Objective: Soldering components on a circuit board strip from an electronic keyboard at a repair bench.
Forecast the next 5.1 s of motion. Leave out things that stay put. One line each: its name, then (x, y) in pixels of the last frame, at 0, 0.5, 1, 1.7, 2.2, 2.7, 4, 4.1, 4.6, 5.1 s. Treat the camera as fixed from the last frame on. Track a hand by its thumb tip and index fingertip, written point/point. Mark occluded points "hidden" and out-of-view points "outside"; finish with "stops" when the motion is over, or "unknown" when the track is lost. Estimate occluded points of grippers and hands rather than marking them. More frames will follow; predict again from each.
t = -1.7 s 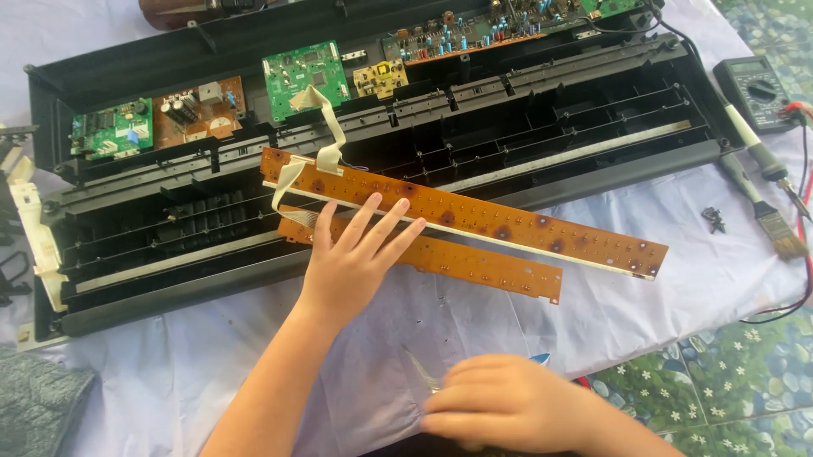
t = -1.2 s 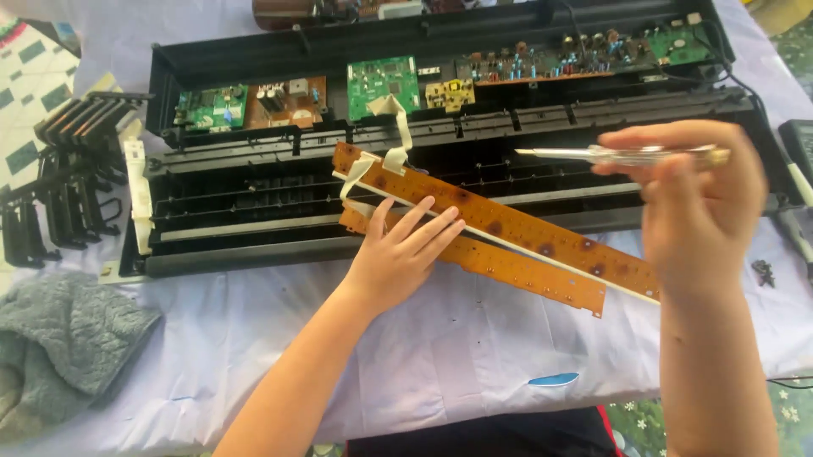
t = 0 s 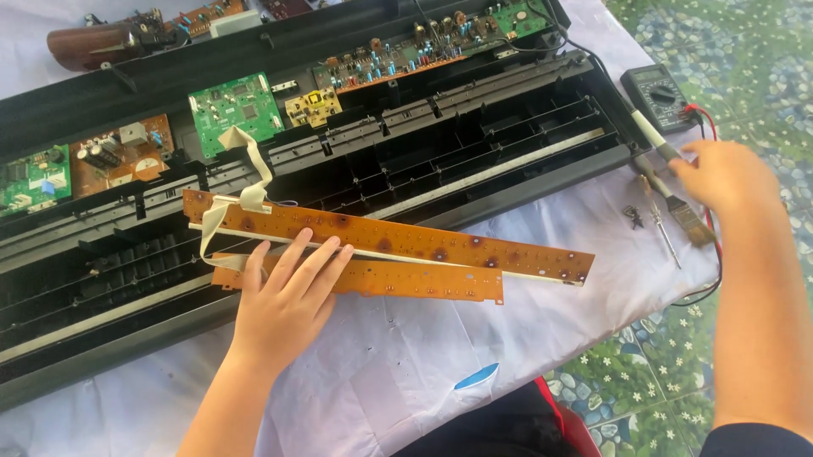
white and grey soldering iron: (658, 140) (669, 137) (582, 86) (303, 167) (314, 164) (303, 168) stops
long brown circuit board strip: (387, 240) (388, 238) (398, 235) (380, 238) (394, 235) (408, 231) (389, 231) stops
shorter brown circuit board strip: (360, 277) (357, 274) (360, 272) (348, 272) (348, 270) (353, 271) (343, 272) (349, 273) stops
left hand: (325, 276)/(347, 248) (324, 276)/(344, 246) (333, 281)/(342, 245) (328, 281)/(349, 244) (329, 280)/(349, 244) (337, 283)/(352, 247) (329, 273)/(348, 246) (334, 272)/(349, 247) (347, 268)/(360, 254) (348, 267)/(357, 256)
right hand: (676, 162)/(681, 153) (688, 149)/(671, 160) (550, 147)/(545, 119) (263, 195)/(263, 189) (279, 185)/(271, 186) (271, 193)/(263, 201) stops

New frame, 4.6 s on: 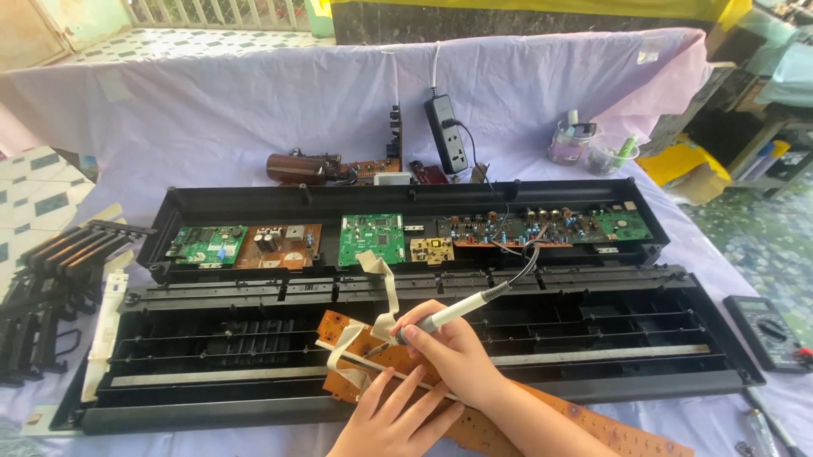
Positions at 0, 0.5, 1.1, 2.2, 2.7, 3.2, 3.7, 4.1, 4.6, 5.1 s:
white and grey soldering iron: (448, 315) (448, 313) (447, 315) (464, 312) (492, 289) (487, 286) (475, 290) (488, 290) (493, 294) (486, 307)
long brown circuit board strip: (506, 392) (501, 390) (502, 390) (500, 388) (486, 384) (480, 385) stops
left hand: (445, 413)/(462, 404) (446, 412)/(460, 405) (446, 405)/(460, 401) (429, 414)/(451, 399) (426, 415)/(449, 396) (420, 407)/(447, 394) (423, 412)/(446, 395) stops
right hand: (407, 326)/(402, 331) (408, 326)/(402, 332) (409, 326)/(403, 332) (425, 323)/(420, 330) (460, 296)/(451, 294) (452, 295)/(447, 294) (437, 304)/(436, 303) (453, 294)/(450, 293) (450, 301)/(450, 299) (440, 316)/(445, 314)

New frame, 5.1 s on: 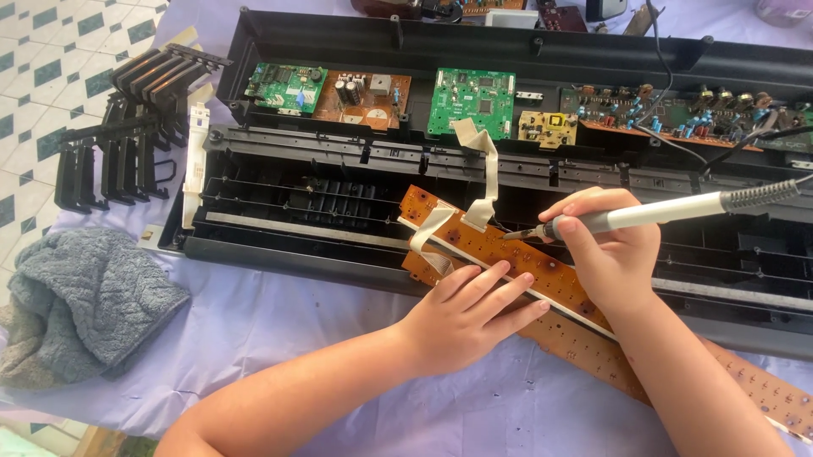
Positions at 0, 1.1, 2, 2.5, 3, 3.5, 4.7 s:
white and grey soldering iron: (635, 216) (644, 193) (648, 189) (656, 188) stops
long brown circuit board strip: (589, 306) (592, 304) (592, 304) (592, 303) (598, 301) (593, 300) (607, 313)
right hand: (563, 216)/(568, 214) (585, 190)/(583, 196) (587, 185)/(583, 194) (595, 183)/(592, 198) stops

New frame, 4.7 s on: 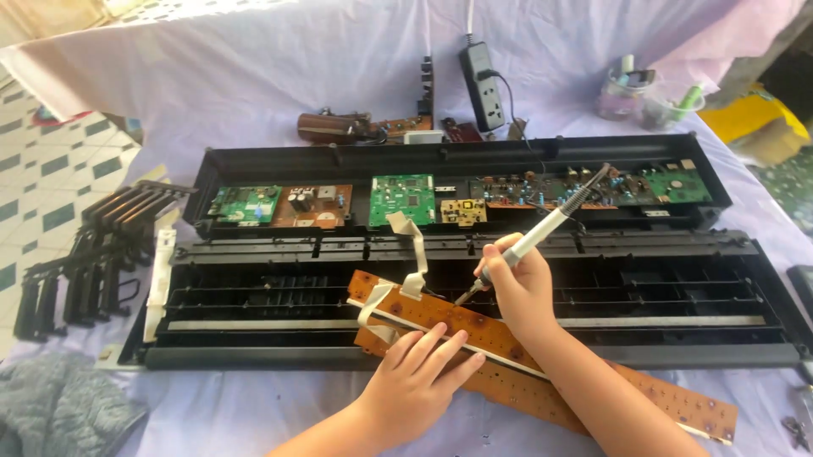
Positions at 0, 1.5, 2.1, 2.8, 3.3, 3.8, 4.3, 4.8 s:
left hand: (453, 369)/(479, 359) (462, 366)/(480, 355) (465, 374)/(479, 359) (471, 370)/(480, 352) stops

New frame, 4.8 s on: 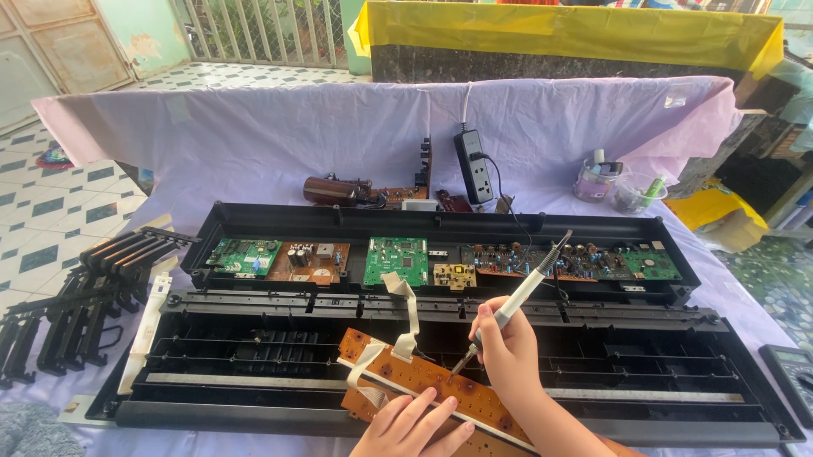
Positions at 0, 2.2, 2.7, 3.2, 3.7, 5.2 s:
long brown circuit board strip: (502, 414) (487, 398) (496, 407) (501, 412) stops
shorter brown circuit board strip: (469, 446) (361, 401) (363, 404) (477, 436) (476, 440) (476, 444)
left hand: (463, 440)/(472, 419) (453, 413)/(450, 396) (466, 430)/(475, 413) (464, 438)/(474, 417) stops

